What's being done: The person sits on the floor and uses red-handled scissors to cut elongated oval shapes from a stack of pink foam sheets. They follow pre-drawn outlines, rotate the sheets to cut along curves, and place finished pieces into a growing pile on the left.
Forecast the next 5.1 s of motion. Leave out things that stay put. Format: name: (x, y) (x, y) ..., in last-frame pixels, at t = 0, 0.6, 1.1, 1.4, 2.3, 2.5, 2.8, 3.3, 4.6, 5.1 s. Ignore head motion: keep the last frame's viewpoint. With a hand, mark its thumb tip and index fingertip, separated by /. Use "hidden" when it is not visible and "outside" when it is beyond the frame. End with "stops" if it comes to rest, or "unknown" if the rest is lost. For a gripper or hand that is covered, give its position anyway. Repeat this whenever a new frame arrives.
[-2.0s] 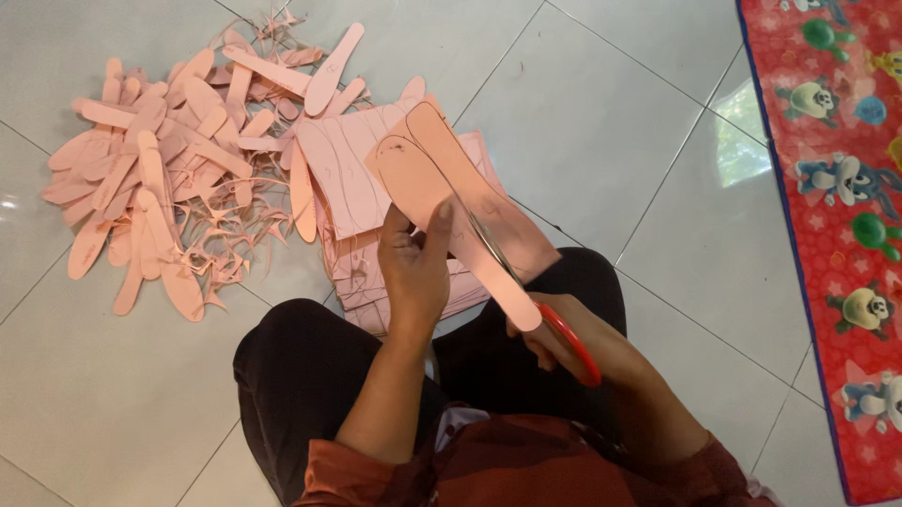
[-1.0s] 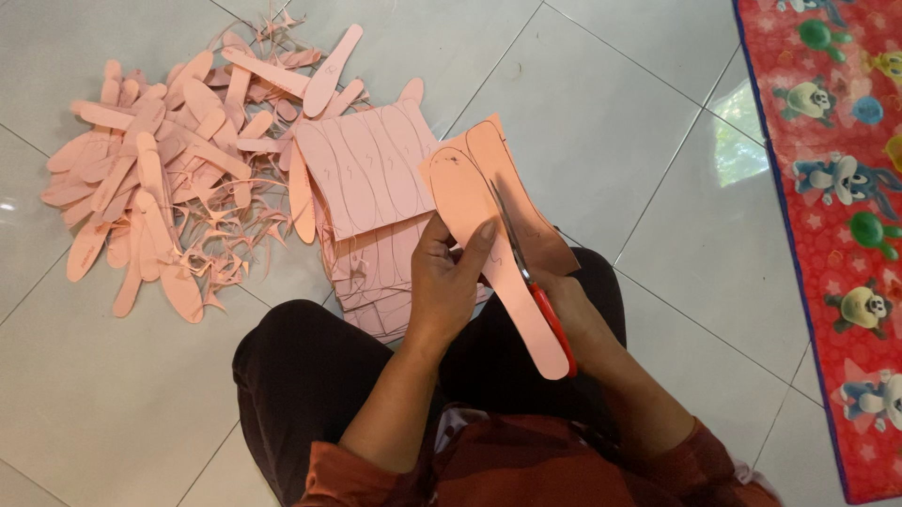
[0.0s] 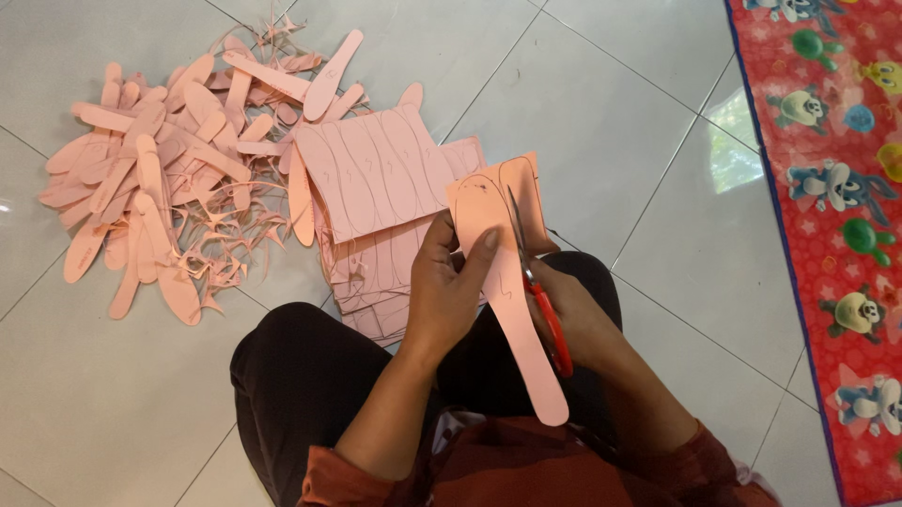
red-handled scissors: (528, 275) (530, 280) (518, 285) (520, 278) (528, 282) (527, 280) (530, 278) (525, 277) (525, 256) (526, 261)
pink foam spoon-shaped cutout: (506, 293) (504, 295) (489, 300) (493, 316) (492, 322) (488, 327) (488, 340) (470, 337) (443, 301) (430, 308)
pink foam strip with drawn outline: (531, 211) (533, 221) (516, 228) (524, 227) (526, 231) (526, 234) (539, 237) (531, 242) (535, 232) (531, 243)
left hand: (493, 235)/(489, 217) (492, 234)/(493, 215) (473, 224)/(476, 217) (489, 234)/(493, 224) (493, 237)/(497, 231) (494, 241)/(498, 235) (504, 256)/(505, 245) (494, 257)/(498, 242) (477, 249)/(488, 223) (469, 252)/(484, 240)
right hand: (515, 292)/(505, 269) (512, 295)/(515, 301) (510, 299)/(511, 316) (510, 297)/(510, 293) (522, 299)/(517, 311) (522, 294)/(520, 318) (526, 296)/(506, 282) (525, 288)/(535, 323) (518, 266)/(498, 274) (524, 275)/(527, 301)

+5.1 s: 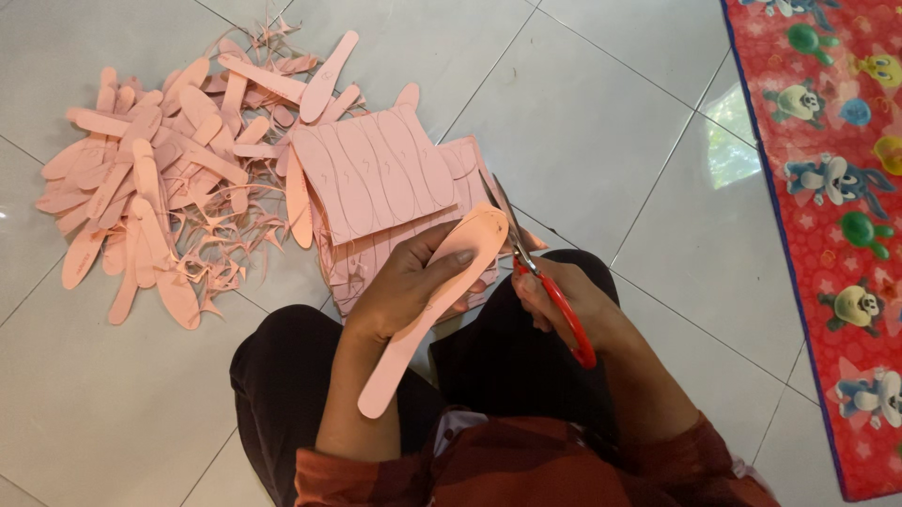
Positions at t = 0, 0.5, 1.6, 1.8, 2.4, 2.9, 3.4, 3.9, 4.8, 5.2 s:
red-handled scissors: (526, 261) (517, 249) (522, 266) (523, 270) (519, 279) (525, 281) (523, 284) (525, 283) (521, 281) (507, 273)
pink foam spoon-shaped cutout: (430, 308) (411, 249) (393, 229) (388, 224) (373, 199) (392, 195) (389, 187) (411, 173) (409, 174) (397, 172)
left hand: (469, 252)/(483, 239) (486, 234)/(493, 222) (469, 223)/(480, 224) (465, 223)/(475, 224) (469, 217)/(457, 210) (491, 232)/(486, 230) (482, 233)/(466, 220) (493, 241)/(468, 217) (483, 238)/(462, 218) (469, 232)/(452, 206)
right hand: (523, 275)/(527, 301) (517, 253)/(494, 283) (523, 274)/(519, 308) (521, 278)/(522, 313) (514, 288)/(523, 322) (517, 291)/(516, 314) (522, 296)/(530, 328) (516, 293)/(517, 313) (512, 290)/(533, 320) (493, 277)/(520, 312)

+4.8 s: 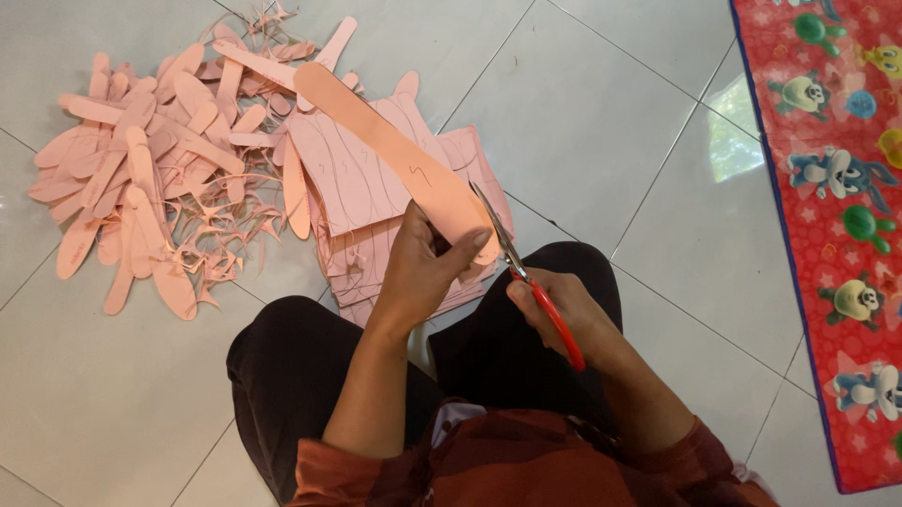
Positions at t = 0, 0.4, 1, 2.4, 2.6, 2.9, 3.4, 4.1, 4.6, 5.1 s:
red-handled scissors: (520, 273) (506, 265) (502, 240) (478, 232) (489, 214) (501, 211) (488, 234) (483, 263) stops
pink foam spoon-shaped cutout: (406, 161) (391, 161) (369, 170) (313, 148) stops
pink foam strip with drawn outline: hidden hidden hidden (442, 210) (456, 206) (419, 177) (399, 157) (395, 151) stops
left hand: (483, 229)/(461, 209) (469, 223)/(451, 196) (434, 201)/(418, 191) (448, 202)/(447, 184) (457, 215)/(443, 181) (429, 196)/(409, 164) (430, 196)/(422, 179) (426, 196)/(419, 175) stops
right hand: (511, 282)/(532, 313) (493, 269)/(519, 305) (492, 241)/(509, 286) (463, 253)/(460, 245) (479, 240)/(472, 242) (473, 244)/(481, 240) (480, 250)/(472, 255) (480, 277)/(489, 301) (480, 278)/(496, 304) (476, 275)/(496, 310)

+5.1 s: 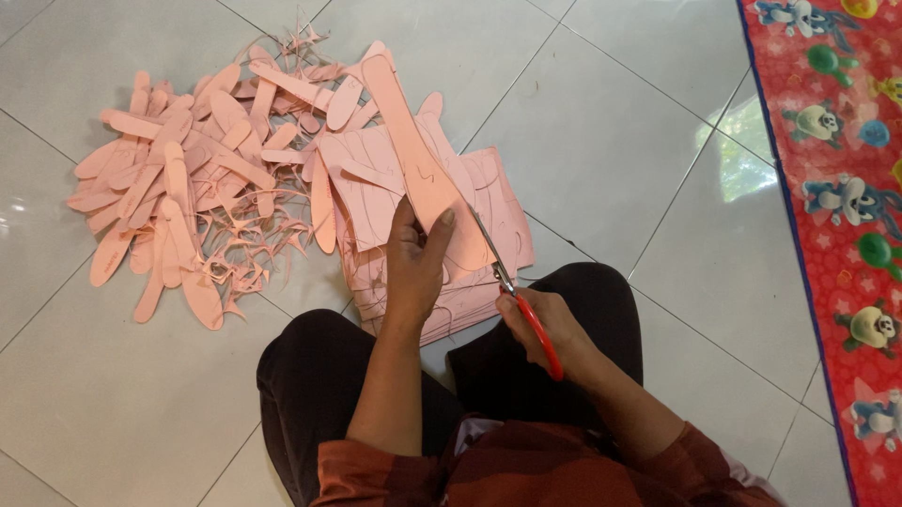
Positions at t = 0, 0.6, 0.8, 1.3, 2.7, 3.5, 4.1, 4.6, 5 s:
red-handled scissors: (507, 286) (527, 286) (531, 288) (529, 286) (534, 280) (539, 288) (543, 302) (554, 314) (558, 315)
pink foam strip with drawn outline: (424, 169) (462, 177) (461, 177) (461, 177) (485, 192) (499, 231) (497, 233) (507, 261) (512, 263)
left hand: (449, 214)/(444, 195) (487, 232)/(486, 211) (489, 232)/(487, 210) (485, 233)/(481, 206) (495, 236)/(482, 200) (506, 245)/(487, 194) (508, 241)/(488, 196) (500, 240)/(483, 204) (505, 241)/(491, 207)
right hand: (498, 294)/(516, 329) (510, 296)/(504, 284) (511, 294)/(506, 295) (515, 292)/(525, 308) (530, 296)/(526, 292) (532, 295)/(515, 276) (507, 324)/(510, 292) (506, 323)/(506, 291) (517, 309)/(512, 283)

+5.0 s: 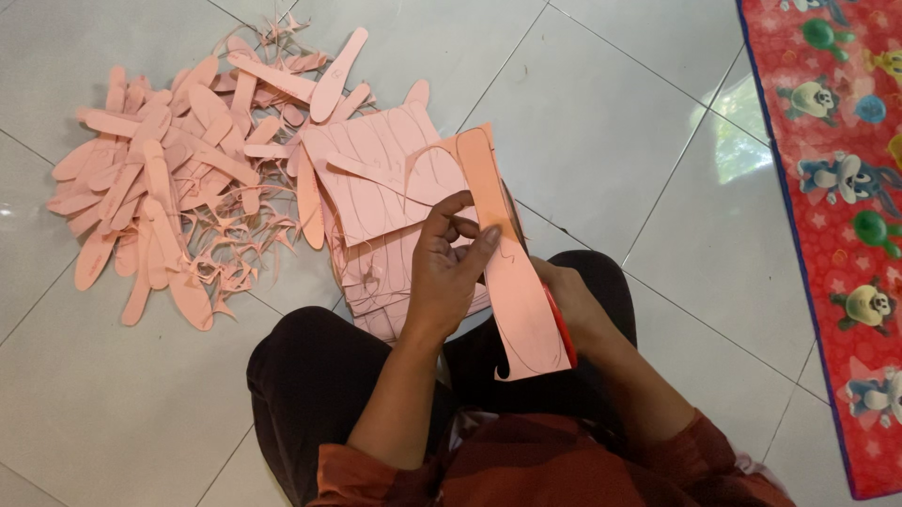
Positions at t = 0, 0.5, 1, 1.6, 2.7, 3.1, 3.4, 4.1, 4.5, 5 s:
red-handled scissors: (551, 304) (518, 248) (504, 242) (518, 251) (526, 275) (524, 274) (523, 275) (525, 267) stops
pink foam strip with drawn outline: (503, 253) (501, 254) (506, 281) (515, 291) (523, 324) (519, 323) (520, 323) (517, 337) (491, 334) (485, 345)
left hand: (495, 231)/(480, 197) (493, 230)/(476, 196) (477, 220)/(451, 190) (491, 230)/(465, 196) (501, 227)/(485, 233) (499, 227)/(484, 225) (499, 230)/(485, 231) (505, 236)/(491, 238) (494, 238)/(478, 221) (506, 251)/(491, 236)
right hand: (509, 299)/(505, 274) (512, 293)/(508, 284) (503, 304)/(499, 275) (501, 300)/(497, 262) (499, 309)/(496, 259) (508, 297)/(505, 276) (504, 297)/(500, 274) (508, 274)/(496, 268) (512, 281)/(503, 293) (526, 280)/(506, 280)

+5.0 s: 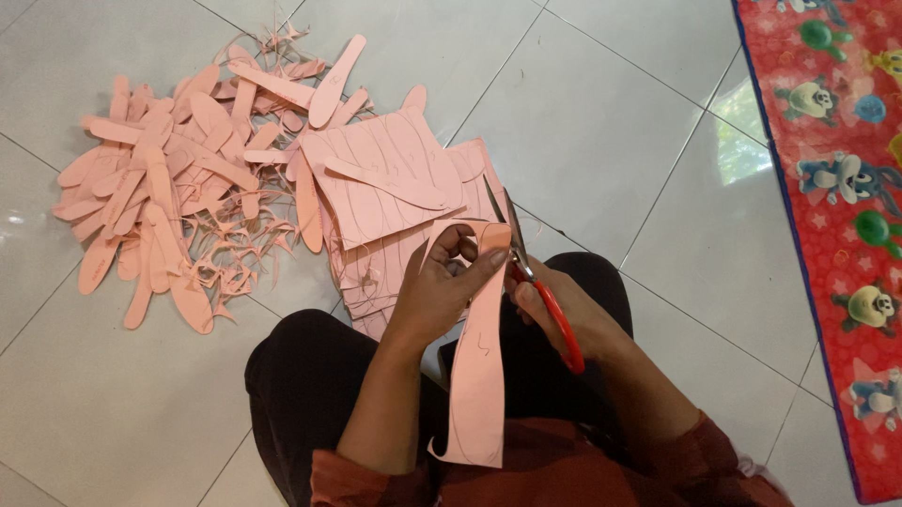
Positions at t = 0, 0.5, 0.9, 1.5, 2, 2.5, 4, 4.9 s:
red-handled scissors: (526, 270) (541, 283) (547, 246) (526, 265) (528, 272) (524, 274) (533, 298) (510, 280)
pink foam strip with drawn outline: (481, 346) (461, 353) (445, 306) (400, 282) (391, 272) (381, 235) (388, 195) (422, 123)
left hand: (501, 253)/(487, 238) (500, 270)/(484, 265) (493, 254)/(503, 213) (489, 237)/(497, 238) (484, 233)/(494, 228) (473, 225)/(465, 203) (485, 260)/(458, 209) (472, 231)/(440, 190)
right hand: (521, 282)/(502, 282) (536, 300)/(553, 314) (559, 255)/(543, 304) (520, 276)/(499, 285) (529, 276)/(507, 302) (524, 290)/(519, 318) (528, 312)/(554, 338) (495, 293)/(494, 301)

